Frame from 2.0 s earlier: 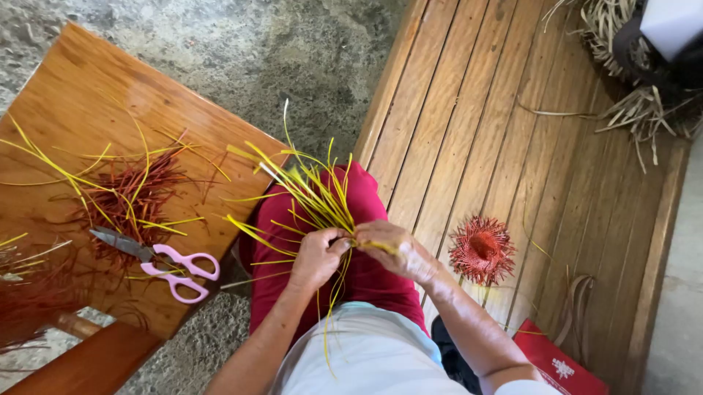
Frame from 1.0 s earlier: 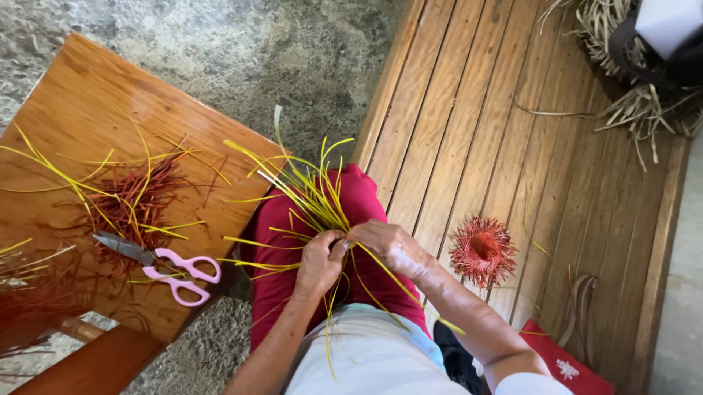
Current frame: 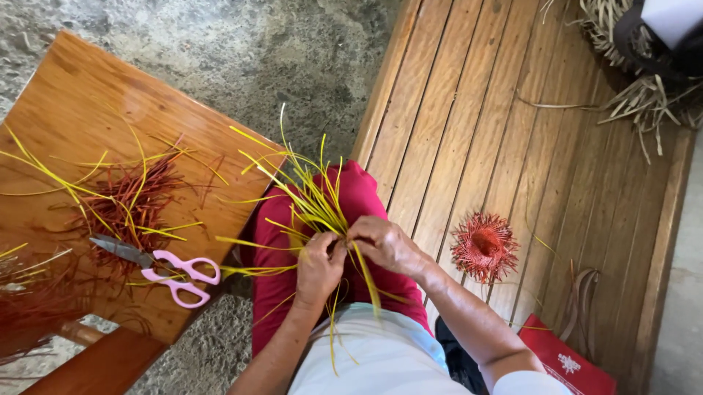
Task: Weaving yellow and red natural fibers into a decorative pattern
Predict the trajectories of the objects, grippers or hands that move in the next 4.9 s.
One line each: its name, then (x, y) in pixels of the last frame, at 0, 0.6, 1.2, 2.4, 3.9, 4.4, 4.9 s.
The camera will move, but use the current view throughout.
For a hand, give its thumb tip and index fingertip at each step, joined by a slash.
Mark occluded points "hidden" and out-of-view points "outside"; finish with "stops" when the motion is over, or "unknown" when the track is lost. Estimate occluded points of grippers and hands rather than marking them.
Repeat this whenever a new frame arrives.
right hand: (349, 243)/(344, 242) (363, 248)/(354, 242) (358, 243)/(350, 235) (367, 224)/(370, 221) (353, 251)/(341, 244) (343, 226)/(335, 218) (341, 235)/(339, 234)

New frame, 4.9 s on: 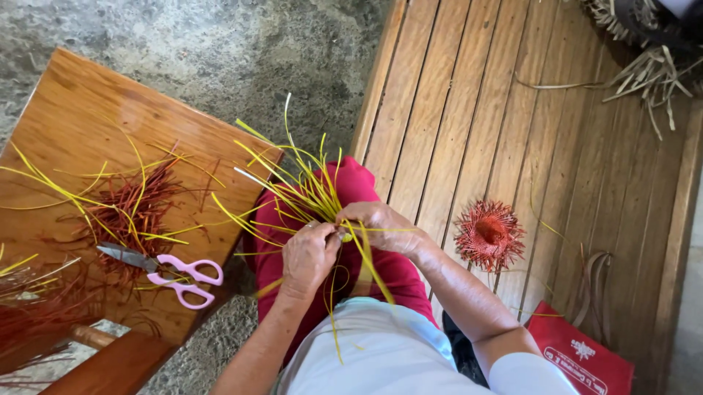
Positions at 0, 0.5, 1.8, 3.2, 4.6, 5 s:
right hand: (338, 231)/(336, 231) (344, 238)/(343, 239) (340, 234)/(334, 230) (351, 239)/(349, 233) stops

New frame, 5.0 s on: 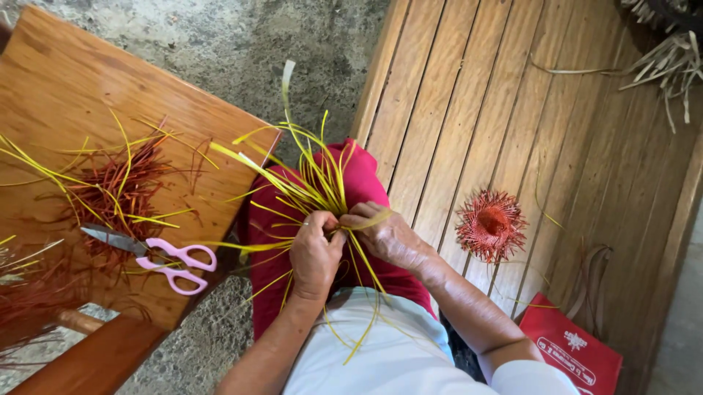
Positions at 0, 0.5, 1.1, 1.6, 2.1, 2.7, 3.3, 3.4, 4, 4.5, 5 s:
left hand: (342, 231)/(333, 225) (342, 229)/(327, 218) (342, 216)/(337, 220) (337, 224)/(334, 219) (337, 226)/(334, 219) (340, 223)/(340, 216) (336, 222)/(340, 219) (336, 221)/(342, 216) (344, 226)/(342, 224) (344, 230)/(340, 225) (339, 229)/(339, 223)
right hand: (354, 232)/(341, 222) (360, 235)/(356, 229) (353, 224)/(345, 215) (351, 228)/(345, 218) (339, 224)/(334, 218) (349, 225)/(348, 221) (358, 237)/(346, 227) (357, 238)/(346, 228) (359, 247)/(345, 236) (354, 230)/(341, 222) (345, 227)/(342, 225)

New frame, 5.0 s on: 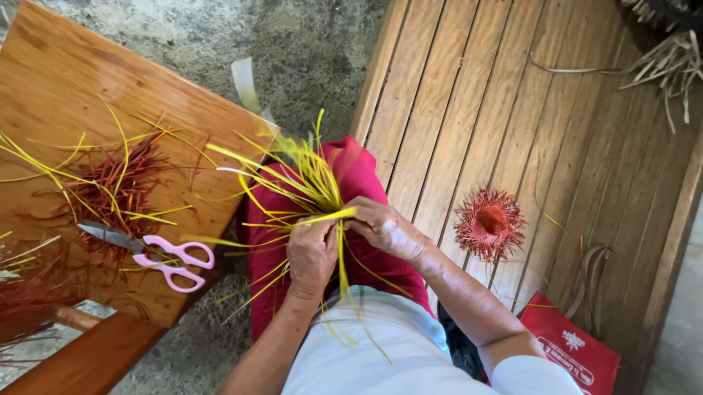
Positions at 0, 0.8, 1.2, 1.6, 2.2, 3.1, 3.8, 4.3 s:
right hand: (342, 224)/(340, 221) (354, 226)/(340, 219) (349, 209)/(339, 204) (353, 217)/(347, 210) (352, 234)/(344, 226) (353, 234)/(346, 228) (343, 211)/(334, 206) (348, 216)/(348, 209)

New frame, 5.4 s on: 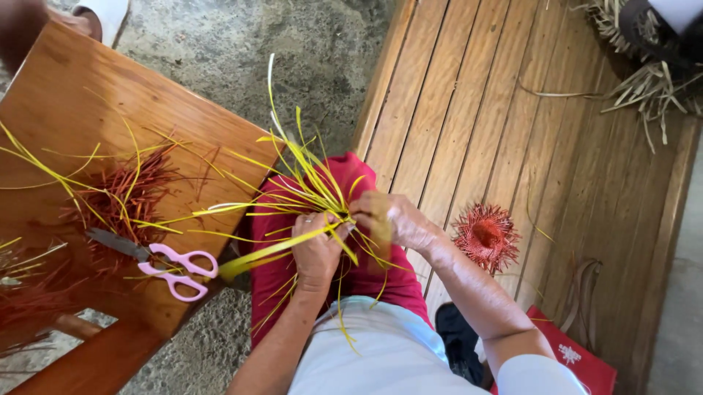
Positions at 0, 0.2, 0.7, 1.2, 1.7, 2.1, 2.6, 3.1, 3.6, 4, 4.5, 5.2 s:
left hand: (351, 226)/(336, 224) (346, 228)/(337, 226) (354, 231)/(342, 229) (345, 225)/(339, 219) (346, 215)/(337, 216) (337, 208)/(338, 224) (338, 231)/(340, 225) (275, 236)/(289, 218) (338, 225)/(338, 222) stops
right hand: (353, 217)/(349, 211) (348, 219)/(342, 219) (352, 224)/(351, 219) (354, 227)/(352, 222) (352, 275)/(346, 273) (355, 223)/(340, 218) (351, 232)/(343, 218) (350, 232)/(343, 216) (351, 234)/(343, 219) (352, 233)/(346, 217) (346, 231)/(342, 215) (358, 240)/(348, 234)

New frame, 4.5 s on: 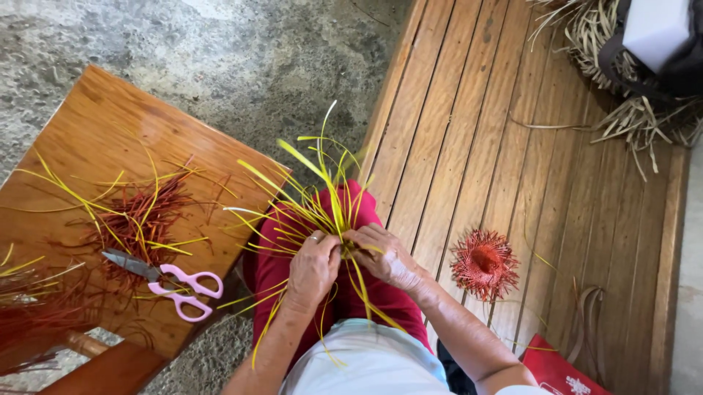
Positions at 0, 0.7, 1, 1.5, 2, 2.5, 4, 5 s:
right hand: (346, 252)/(342, 237) (357, 261)/(348, 255) (360, 265)/(351, 257) (358, 268)/(348, 261) (346, 250)/(338, 246) (345, 251)/(343, 246) (349, 246)/(347, 238) (345, 262)/(341, 257)

